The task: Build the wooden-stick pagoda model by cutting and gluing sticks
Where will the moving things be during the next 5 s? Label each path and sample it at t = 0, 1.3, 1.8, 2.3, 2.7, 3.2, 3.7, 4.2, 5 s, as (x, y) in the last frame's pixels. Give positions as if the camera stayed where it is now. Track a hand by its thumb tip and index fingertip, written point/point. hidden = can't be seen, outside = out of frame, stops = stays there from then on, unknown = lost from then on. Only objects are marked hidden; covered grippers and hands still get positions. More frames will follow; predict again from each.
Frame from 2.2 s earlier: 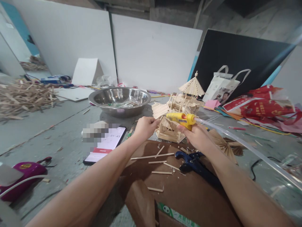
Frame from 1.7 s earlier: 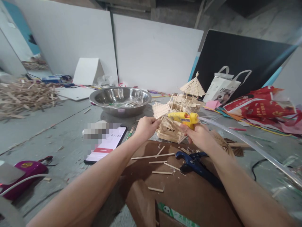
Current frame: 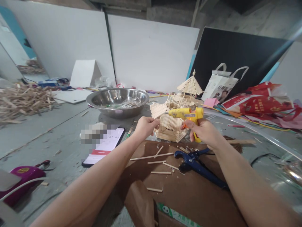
yellow hot glue gun: (189, 115) (175, 126) (169, 134) (195, 113) (219, 106) stops
long wooden stick: (151, 157) (151, 157) (151, 157) (151, 157) (151, 157) (151, 157) (152, 167) (150, 155) (148, 139)
left hand: (160, 121)/(158, 128) (206, 170)/(218, 147) (200, 162)/(199, 161) (194, 145)/(199, 137) (158, 146)/(157, 148) (161, 155)/(159, 156) (162, 157)/(162, 158) (158, 123)/(153, 130) (158, 124)/(158, 128)
right hand: (185, 121)/(183, 123) (175, 138)/(167, 126) (167, 145)/(161, 128) (186, 124)/(182, 122) (211, 112)/(206, 111) stops

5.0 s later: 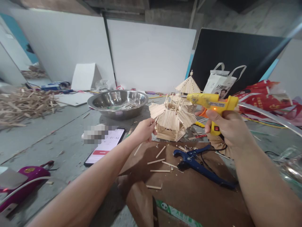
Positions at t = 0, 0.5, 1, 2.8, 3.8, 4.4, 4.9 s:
blue cutting pliers: (192, 160) (192, 160) (192, 160) (192, 160) (216, 135) (216, 151) (203, 149)
yellow hot glue gun: (214, 104) (213, 104) (213, 105) (226, 142) hidden (240, 158) (240, 158)
long wooden stick: (145, 138) (146, 139) (147, 139) hidden (160, 193) (178, 221) hidden
left hand: (157, 124)/(157, 128) (157, 125)/(157, 128) (157, 125)/(157, 128) (162, 130)/(161, 137) (167, 147)/(167, 152) (173, 156)/(173, 165) (171, 161)/(170, 167)
right hand: (208, 112)/(203, 111) (207, 111)/(202, 111) (206, 112)/(202, 111) (225, 137)/(232, 144) (218, 154)/(219, 154) (206, 173)/(196, 162) (202, 165)/(201, 150)

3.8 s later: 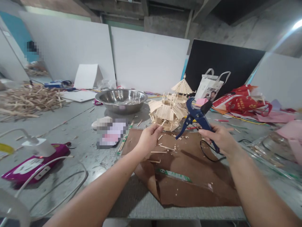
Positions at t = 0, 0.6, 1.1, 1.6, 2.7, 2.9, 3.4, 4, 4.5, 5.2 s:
blue cutting pliers: (196, 117) (194, 126) (189, 130) (175, 140) (175, 140) (175, 140) (174, 141) (175, 141) (175, 140) (176, 143)
long wooden stick: (158, 129) (165, 135) (164, 135) (165, 140) (166, 141) (166, 141) (165, 139) (166, 141) (165, 139) (165, 145)
left hand: (162, 128)/(163, 133) (167, 134)/(167, 142) (165, 137)/(164, 142) (167, 142)/(169, 145) (167, 142)/(169, 146) (167, 141)/(168, 147) (167, 139)/(167, 143) (169, 141)/(170, 146) (169, 140)/(169, 143) (171, 143)/(168, 150)
right hand: (198, 132)/(200, 133) (189, 142)/(183, 135) (188, 142)/(188, 132) (181, 152)/(178, 137) (181, 152)/(178, 137) (180, 153)/(178, 139) (181, 152)/(178, 143) (180, 153)/(177, 141) (181, 152)/(178, 143) (180, 154)/(176, 143)

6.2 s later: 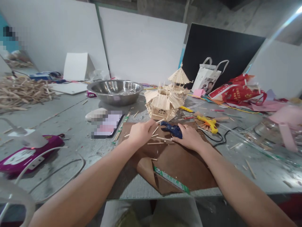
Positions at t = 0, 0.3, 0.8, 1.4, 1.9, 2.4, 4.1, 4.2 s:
long wooden stick: (143, 129) (143, 135) (144, 138) (143, 140) (144, 139) hidden (141, 130) (141, 130)
short wooden stick: hidden hidden hidden (167, 138) (168, 137) (169, 136) (148, 101) (148, 102)
left hand: (155, 125)/(153, 128) (162, 133)/(158, 135) (163, 138)/(160, 139) (162, 140)/(160, 142) (165, 140)/(162, 143) (170, 139)/(165, 144) (148, 103)/(145, 110) (148, 104)/(145, 110)
right hand: (173, 138)/(177, 125) (172, 132)/(169, 126) (169, 137)/(174, 140) (168, 138)/(174, 143) (168, 140)/(171, 145) (172, 136)/(175, 144) (207, 127)/(212, 132) (212, 124)/(216, 129)

